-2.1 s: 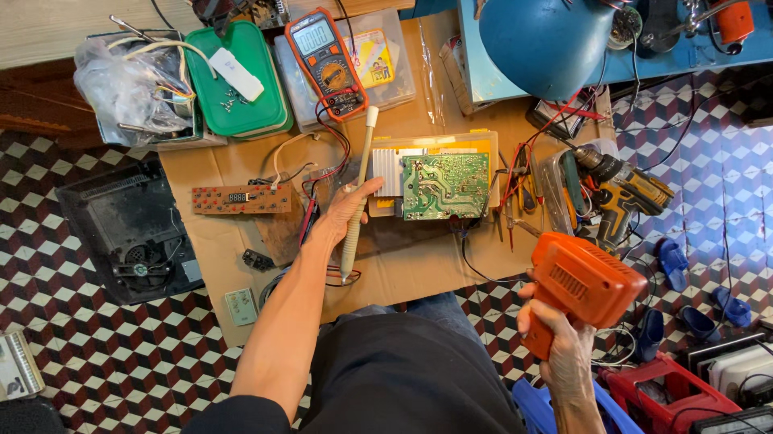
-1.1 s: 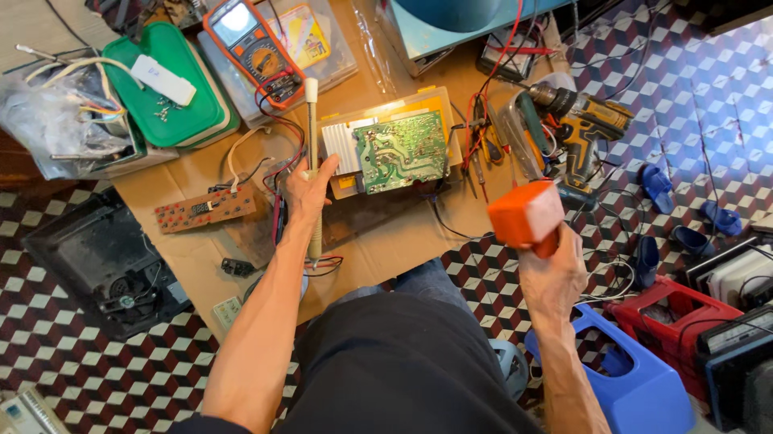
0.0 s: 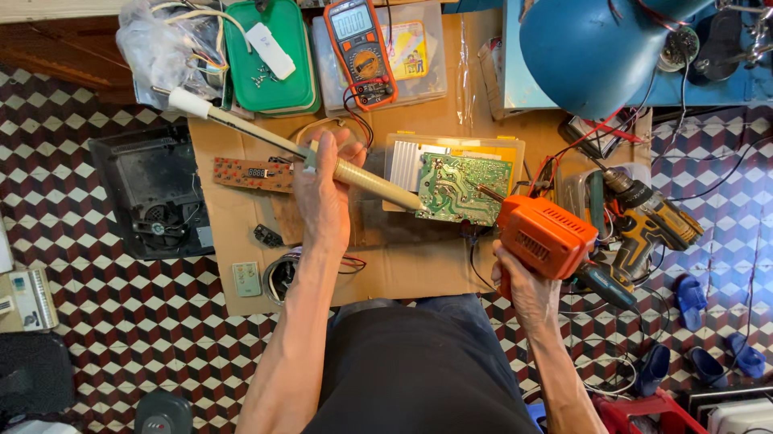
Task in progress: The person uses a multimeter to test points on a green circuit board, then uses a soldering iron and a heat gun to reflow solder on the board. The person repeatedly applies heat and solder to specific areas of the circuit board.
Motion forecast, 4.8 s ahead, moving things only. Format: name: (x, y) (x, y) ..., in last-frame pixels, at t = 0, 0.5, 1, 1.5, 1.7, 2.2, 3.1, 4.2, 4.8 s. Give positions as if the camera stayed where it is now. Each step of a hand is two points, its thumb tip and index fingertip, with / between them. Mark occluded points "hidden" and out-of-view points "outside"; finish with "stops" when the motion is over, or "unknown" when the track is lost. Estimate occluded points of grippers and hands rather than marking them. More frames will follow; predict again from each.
orange soldering gun: (540, 237) (508, 225) (501, 224) (497, 225) (497, 229) (497, 227) (498, 226) (491, 226) (491, 227)
beige desoldering pump with white cap: (312, 157) (328, 117) (336, 109) (337, 112) (339, 115) stops
left hand: (324, 140)/(323, 130) (358, 100)/(354, 106) (371, 91)/(369, 95) (372, 97)/(368, 102) (373, 100)/(366, 106) (370, 100)/(365, 108) stops
right hand: (501, 253)/(513, 239) (468, 233)/(477, 224) (463, 229)/(469, 228) (461, 232)/(465, 233) (460, 236)/(463, 238) (459, 234)/(463, 237) (460, 235)/(466, 232) (455, 236)/(467, 221) (456, 238)/(470, 220)

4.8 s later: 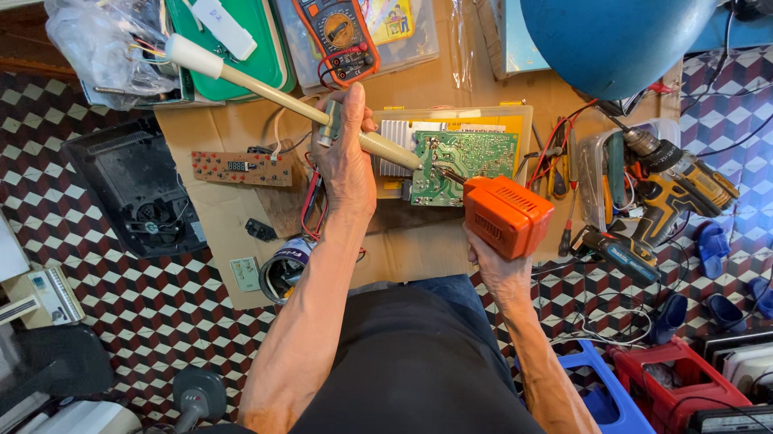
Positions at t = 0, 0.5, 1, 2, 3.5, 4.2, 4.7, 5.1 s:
beige desoldering pump with white cap: (321, 117) (321, 117) (322, 117) (323, 119) (329, 123) (330, 177) (332, 177) (368, 161)
left hand: (354, 95)/(355, 103) (352, 96)/(355, 102) (354, 95)/(353, 101) (351, 95)/(355, 106) (361, 103)/(362, 109) (372, 148)/(362, 155) (378, 152)/(366, 156) (406, 172)/(384, 121)
right hand: (466, 231)/(481, 208) (466, 232)/(485, 199) (467, 226)/(471, 225) (469, 223)/(475, 223) stops

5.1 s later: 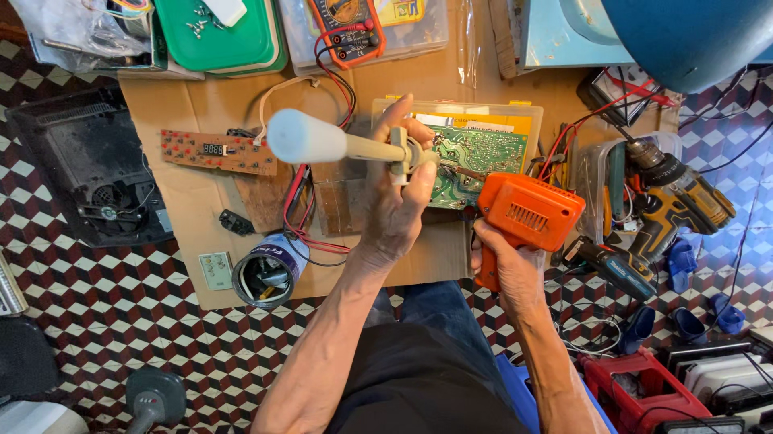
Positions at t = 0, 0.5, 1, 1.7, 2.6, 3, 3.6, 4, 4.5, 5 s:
orange soldering gun: (525, 213) (528, 213) (637, 268) (615, 271) (633, 258) (538, 226) (528, 220) (526, 220) stops
beige desoldering pump with white cap: (386, 152) (395, 171) (413, 232) (430, 283) (399, 215) (351, 114) (337, 121) (341, 126) (343, 111) (342, 104)
left hand: (427, 168)/(408, 109) (454, 191)/(407, 148) (396, 248)/(409, 205) (425, 279)/(413, 266) (405, 241)/(387, 198) (385, 126)/(367, 92) (372, 130)/(363, 114) (379, 135)/(366, 109) (377, 126)/(358, 85) (397, 97)/(360, 81)
right hand: (481, 226)/(484, 223) (483, 226)/(486, 221) (571, 248)/(569, 246) (556, 284)/(551, 267) (573, 257)/(584, 240) (491, 234)/(497, 225) (486, 229)/(490, 222) stops

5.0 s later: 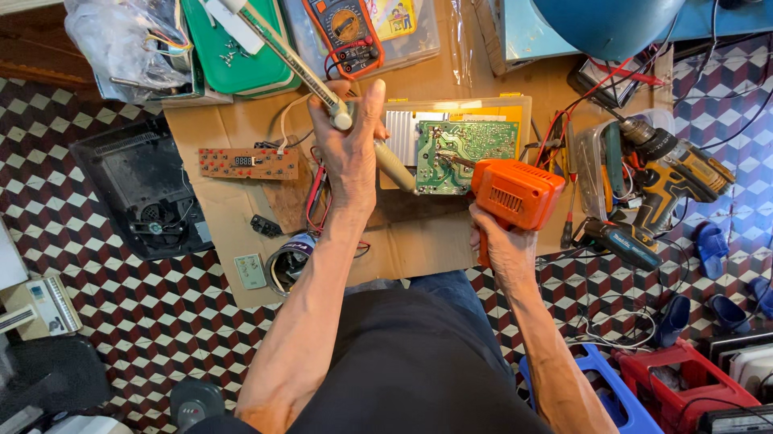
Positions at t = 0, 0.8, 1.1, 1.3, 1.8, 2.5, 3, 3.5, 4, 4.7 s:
orange soldering gun: (513, 195) (511, 197) (512, 197) (512, 197) (511, 197) (510, 195) (547, 238) (599, 236) (539, 267) (583, 235)
beige desoldering pump with white cap: (333, 105) (326, 123) (327, 124) (329, 125) (332, 126) (340, 134) (287, 147) (410, 289) (439, 325) (365, 221)
left hand: (378, 94)/(349, 85) (357, 111)/(339, 107) (359, 112)/(337, 107) (361, 115)/(341, 108) (367, 116)/(348, 111) (377, 124)/(358, 120) (324, 137)/(287, 120) (412, 314)/(437, 267) (441, 330)/(448, 317) (386, 234)/(371, 225)
right hand: (474, 209)/(479, 205) (473, 210)/(478, 206) (473, 210)/(477, 207) (472, 209)/(478, 207) (472, 209)/(478, 207) (472, 210)/(478, 206) (504, 244)/(509, 237) (544, 249)/(546, 238) (492, 289)/(480, 274) (536, 242)/(538, 230)

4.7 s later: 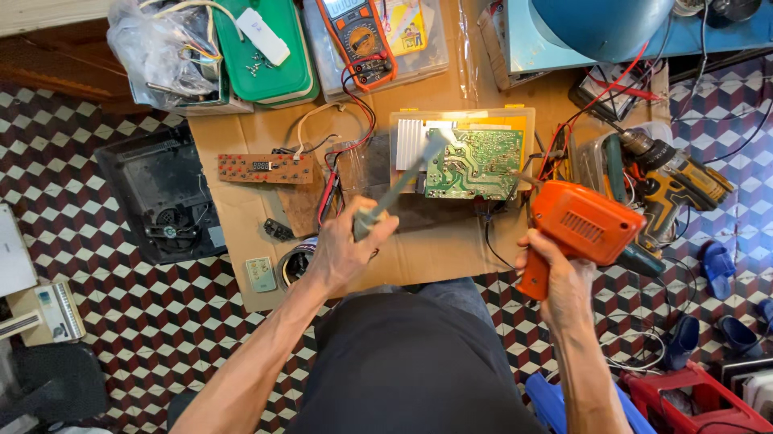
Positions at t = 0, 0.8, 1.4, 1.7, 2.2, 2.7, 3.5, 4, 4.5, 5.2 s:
orange soldering gun: (580, 227) (513, 208) stops
beige desoldering pump with white cap: (373, 215) (339, 122) (339, 131) stops
left hand: (393, 226)/(379, 220) (373, 108)/(371, 110) (358, 103)/(367, 120) (356, 104)/(366, 119) (356, 104)/(366, 118) (354, 103)/(367, 117) (353, 103)/(366, 117) stops
right hand: (536, 234)/(538, 223) (477, 221)/(480, 217) (475, 218)/(479, 215) stops

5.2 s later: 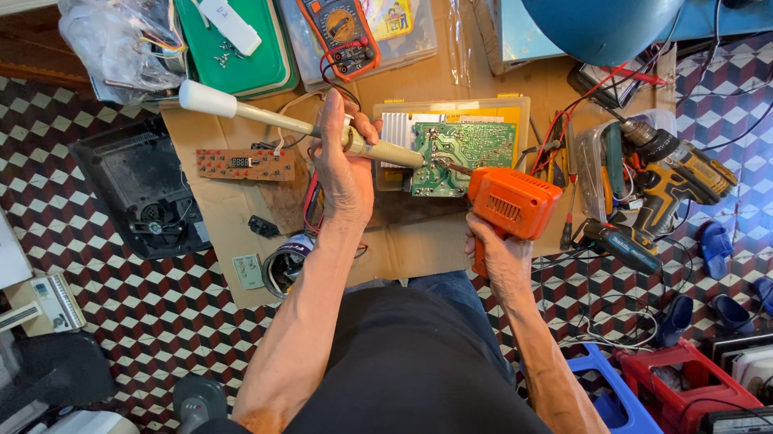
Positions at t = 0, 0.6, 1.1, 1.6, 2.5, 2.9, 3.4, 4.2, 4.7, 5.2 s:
orange soldering gun: (510, 205) (510, 206) (510, 207) (510, 206) (508, 206) (538, 233) (593, 262) (531, 292) (586, 254) (511, 215)
beige desoldering pump with white cap: (322, 133) (323, 134) (321, 134) (321, 136) (352, 183) (301, 169) (391, 304) (416, 337) (377, 273) (295, 128)
left hand: (329, 102)/(350, 114) (329, 103)/(349, 113) (318, 103)/(345, 112) (317, 105)/(345, 114) (387, 148)/(378, 157) (342, 150)/(332, 131) (390, 322)/(416, 285) (437, 338)/(440, 325) (394, 293)/(382, 262) (320, 122)/(334, 102)
right hand: (472, 217)/(475, 213) (472, 220)/(477, 215) (472, 219)/(475, 216) (471, 219)/(474, 216) (470, 218)/(473, 214) (495, 243)/(499, 231) (537, 271)/(546, 247) (485, 297)/(477, 278) (534, 257)/(538, 241) (471, 224)/(474, 215)

